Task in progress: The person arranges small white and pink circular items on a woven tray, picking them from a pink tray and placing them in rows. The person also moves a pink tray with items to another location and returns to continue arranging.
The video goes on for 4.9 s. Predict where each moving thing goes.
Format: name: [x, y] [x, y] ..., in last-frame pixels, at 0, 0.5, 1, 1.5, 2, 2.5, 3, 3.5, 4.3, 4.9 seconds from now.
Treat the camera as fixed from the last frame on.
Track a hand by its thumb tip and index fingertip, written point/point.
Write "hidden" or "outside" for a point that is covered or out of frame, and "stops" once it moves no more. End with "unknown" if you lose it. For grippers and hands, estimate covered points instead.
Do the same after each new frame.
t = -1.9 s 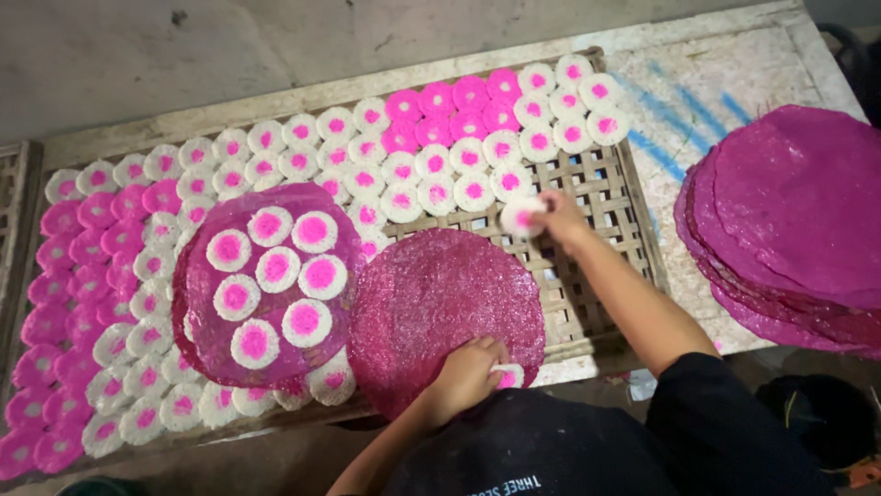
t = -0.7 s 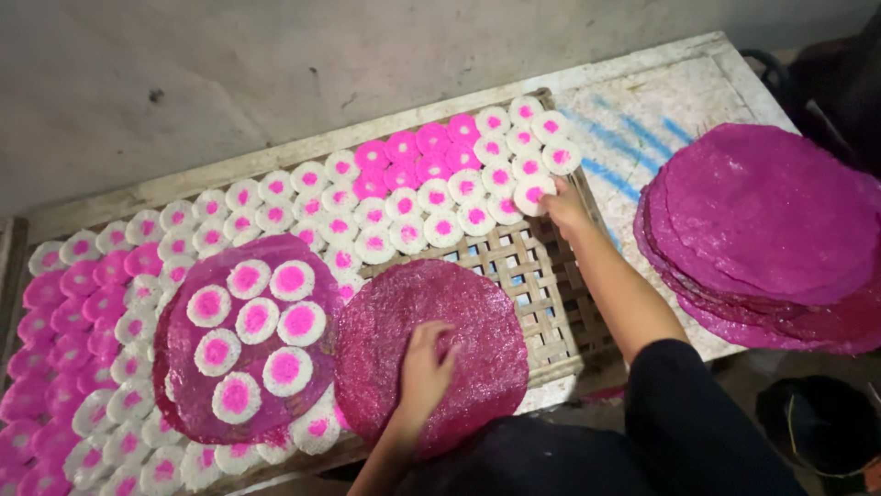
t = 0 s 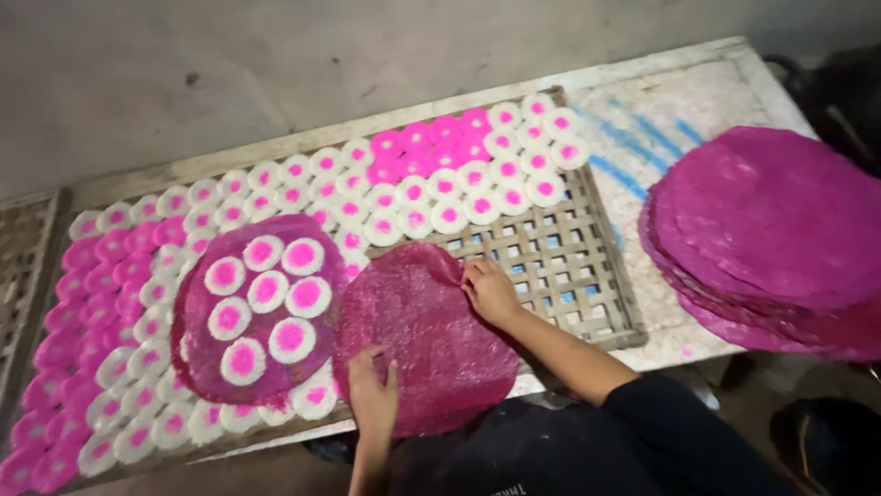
dark red round mesh mat: [429, 338] [395, 335] [703, 181] [736, 216] stops
white cracker with pink center: [307, 296] [307, 296] [307, 296] [307, 296] [267, 308] [585, 177] [570, 164] [541, 156] stops
white cracker with pink center: [263, 252] [263, 252] [263, 252] [263, 252] [263, 252] [263, 252] [263, 252] [331, 223] [364, 234] [360, 230]
white cracker with pink center: [303, 256] [303, 256] [303, 256] [303, 256] [303, 256] [303, 256] [303, 256] [303, 256] [299, 230] [383, 273]
white cracker with pink center: [267, 291] [267, 291] [267, 291] [267, 291] [267, 291] [267, 291] [267, 291] [267, 291] [267, 291] [270, 272]
left hand: [394, 363]/[384, 350] [428, 357]/[416, 329] [392, 402]/[375, 381] [282, 328]/[263, 319] [342, 303]/[331, 295] [297, 249]/[269, 232] [250, 252]/[234, 245] [365, 248]/[357, 232] [344, 246]/[337, 236] [289, 280]/[266, 265]
right hand: [464, 284]/[466, 277] [455, 337]/[460, 309] [742, 216]/[813, 200] [652, 282]/[690, 262] [371, 300]/[360, 302] [590, 190]/[595, 178] [585, 172]/[595, 166] [422, 235]/[410, 240] [406, 248]/[410, 224] [418, 277]/[417, 258]

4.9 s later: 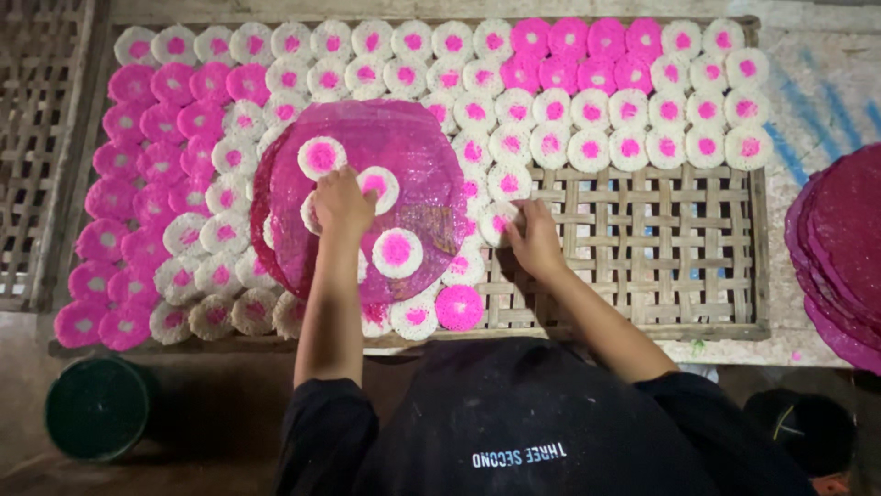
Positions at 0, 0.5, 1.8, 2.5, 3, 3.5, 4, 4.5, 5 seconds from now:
white cracker with pink center: [501, 223] [500, 204] stops
white cracker with pink center: [376, 189] [479, 229] [494, 242] stops
white cracker with pink center: [396, 252] [396, 252] [490, 294] [491, 287] stops
white cracker with pink center: [321, 280] [321, 280] [342, 244] [482, 247] [532, 172] [540, 168] stops
white cracker with pink center: [322, 157] [322, 157] [322, 157] [322, 157] [314, 156] [476, 199] [539, 216] [536, 206] [536, 206]
white cracker with pink center: [315, 211] [315, 211] [315, 211] [315, 211] [315, 211] [315, 211] [326, 206] [416, 214] [530, 255]
left hand: [371, 192]/[349, 169] [463, 236]/[454, 213] [360, 248]/[335, 227] [450, 252]/[443, 238] [310, 160]/[278, 150] [451, 220]/[444, 204] [323, 219]/[297, 199] [417, 231]/[409, 219] [458, 246]/[443, 203]
right hand: [509, 224]/[514, 203] [504, 222]/[487, 223] [501, 301]/[504, 279] [497, 238]/[485, 237] [533, 179]/[542, 157] [492, 203]/[475, 203] [538, 222]/[546, 204] [518, 222]/[512, 218] [539, 260]/[536, 240]

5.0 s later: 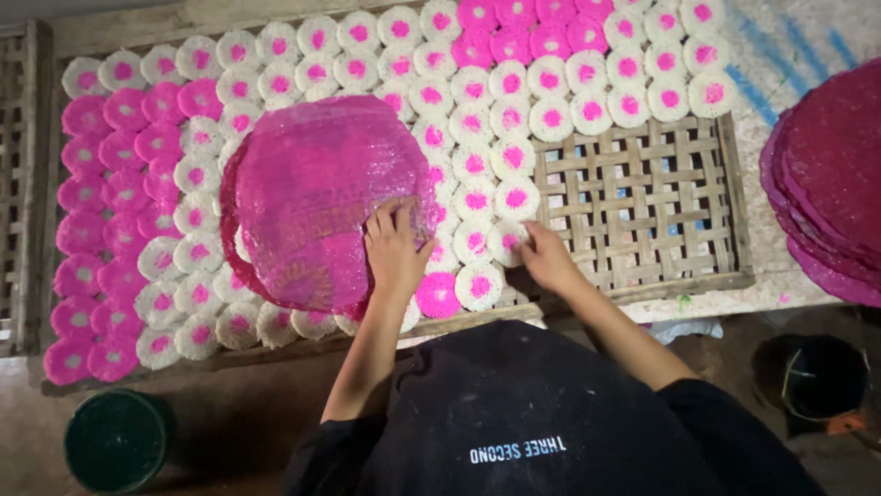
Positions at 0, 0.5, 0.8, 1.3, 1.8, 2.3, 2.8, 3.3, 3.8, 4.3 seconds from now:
magenta round mesh mat: [335, 201] [338, 207] [479, 170] [873, 175] [850, 177] [811, 179] stops
white cracker with pink center: [509, 242] [502, 240] [498, 239] [490, 236] stops
white cracker with pink center: hidden hidden [339, 203] [339, 203] [330, 204] [492, 259] [496, 279] stops
white cracker with pink center: hidden hidden [326, 249] [326, 249] [326, 249] [326, 249] [327, 245] [332, 239] [530, 178] [521, 158]
left hand: [435, 243]/[412, 202] [416, 226]/[409, 217] [460, 257]/[446, 230] [322, 230]/[307, 213] [328, 198]/[310, 194] [426, 255]/[408, 233] [322, 249]/[305, 233] [335, 242]/[327, 230] [379, 155]/[366, 135] [338, 154]/[326, 144]
right hand: [521, 245]/[515, 226] [507, 231]/[513, 200] [555, 157]/[549, 145] outside unknown

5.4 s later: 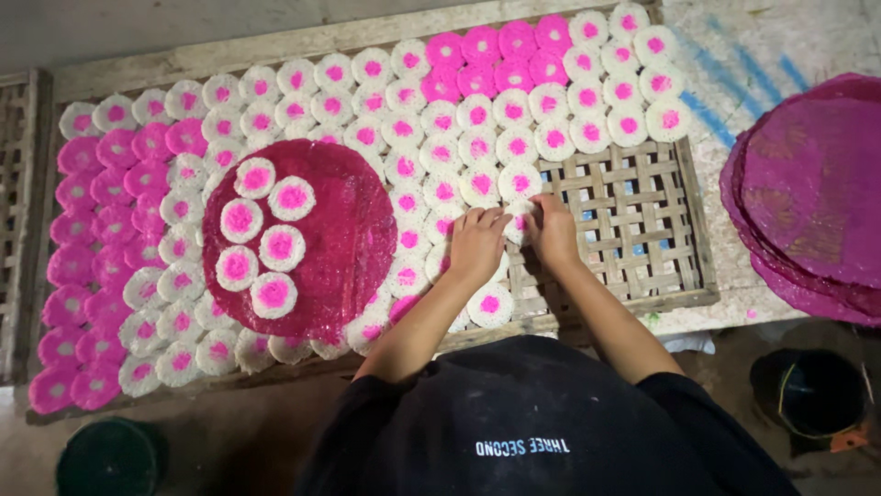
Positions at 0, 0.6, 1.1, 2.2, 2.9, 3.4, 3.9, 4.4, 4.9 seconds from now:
crimson round mesh mat: [299, 240] [299, 240] [299, 240] [299, 240] [299, 240] [299, 240] [299, 240] [288, 238] [409, 286]
white cracker with pink center: [282, 247] [282, 247] [411, 244] [514, 251] [532, 258] stops
white cracker with pink center: [273, 293] [273, 293] [273, 293] [270, 289] [544, 262] [529, 289] [536, 295] [530, 303] [530, 303]
white cracker with pink center: [255, 178] [255, 178] [255, 178] [255, 178] [255, 178] [255, 178] [255, 178] [259, 184] [409, 204]
white cracker with pink center: [240, 219] [240, 219] [240, 219] [240, 219] [240, 219] [240, 219] [240, 219] [245, 227] [373, 231]
white cracker with pink center: [290, 197] [290, 197] [290, 197] [290, 197] [290, 197] [290, 197] [290, 197] [293, 204] [427, 246]
white cracker with pink center: [237, 266] [237, 266] [237, 266] [237, 266] [237, 266] [240, 253] [247, 260] [241, 275] [334, 275]
left hand: [504, 240]/[512, 217] [274, 246]/[254, 239] [413, 248]/[400, 232] [269, 298]/[247, 297] [386, 262]/[374, 247] [269, 262]/[220, 251] [358, 260]/[304, 220] [335, 236]/[330, 216] [405, 242]/[391, 219]
right hand: [528, 215]/[534, 199] [525, 236]/[526, 217] [462, 246]/[449, 241] [516, 241]/[523, 219] [548, 266]/[542, 253] [540, 287]/[540, 270] [538, 279]/[541, 255] [534, 270]/[534, 251] [466, 231]/[460, 216]

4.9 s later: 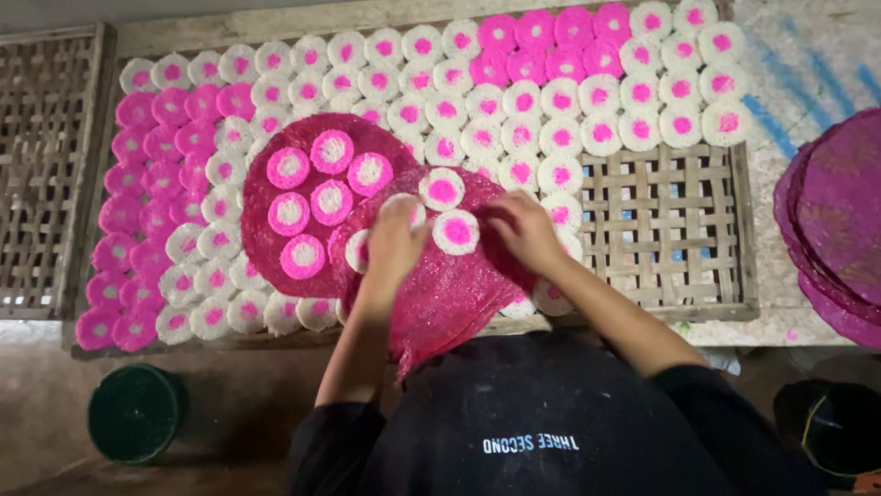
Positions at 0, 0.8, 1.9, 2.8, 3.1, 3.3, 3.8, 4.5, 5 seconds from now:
crimson round mesh mat: [434, 269] [436, 265] [436, 265] [436, 265] [436, 265] [436, 265] [439, 266] [466, 252] [597, 237]
white cracker with pink center: [442, 189] [591, 179] stops
white cracker with pink center: [403, 212] [404, 218] [629, 173] stops
white cracker with pink center: [456, 231] [448, 239] [445, 235] [659, 175] [666, 172] [666, 171] [668, 168] stops
white cracker with pink center: [362, 251] [355, 255] [355, 255] [364, 255] [360, 262] [381, 252] [673, 188] [712, 161] [712, 161]
left hand: [433, 226]/[421, 203] [402, 216]/[393, 209] [438, 237]/[428, 208] [381, 250]/[361, 217] [368, 255]/[346, 248] [394, 245]/[381, 246] [534, 298]/[530, 256] [525, 288]/[527, 265] [355, 198]/[329, 188]
right hand: [495, 221]/[491, 206] [594, 176]/[593, 165] [633, 173]/[637, 156] [659, 173]/[666, 159] [673, 168]/[686, 156] [647, 177]/[665, 164] [681, 192]/[685, 177] [550, 230]/[538, 232] unknown

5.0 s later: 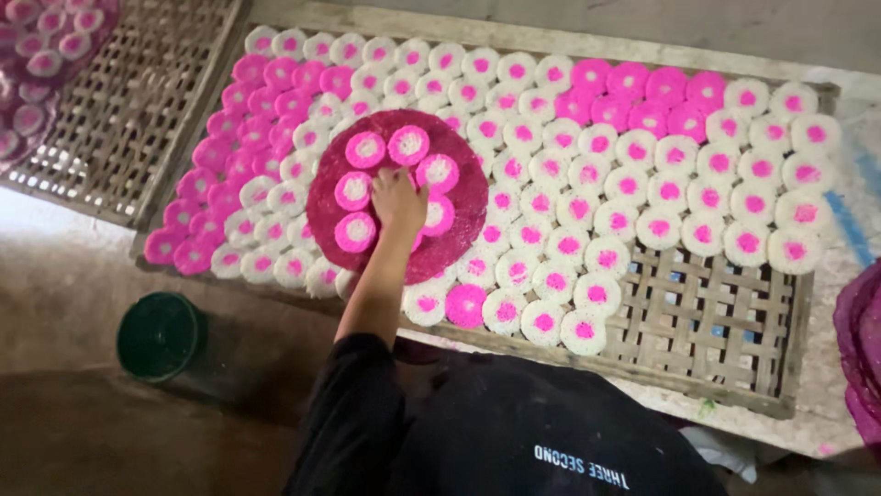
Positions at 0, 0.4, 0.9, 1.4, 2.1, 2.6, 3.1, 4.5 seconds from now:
crimson round mesh mat: [652, 285] [793, 305] outside stops
pink cracker with white center: [438, 172] [442, 166] [621, 257] [650, 259] stops
pink cracker with white center: [435, 215] [435, 215] [435, 215] [438, 213] [635, 291] [632, 283] [649, 293] [649, 293]
pink cracker with white center: [415, 228] [415, 228] [415, 228] [415, 228] [415, 228] [409, 224] [568, 308] [624, 338]
pink cracker with white center: [355, 231] [355, 231] [355, 231] [355, 231] [355, 231] [355, 231] [355, 231] [688, 270]
left hand: [426, 189]/[405, 174] [441, 173]/[431, 165] [547, 254]/[544, 225] [435, 212]/[428, 196] [401, 203]/[386, 179] [408, 222]/[396, 204] [482, 256]/[475, 238] [438, 191]/[417, 162]

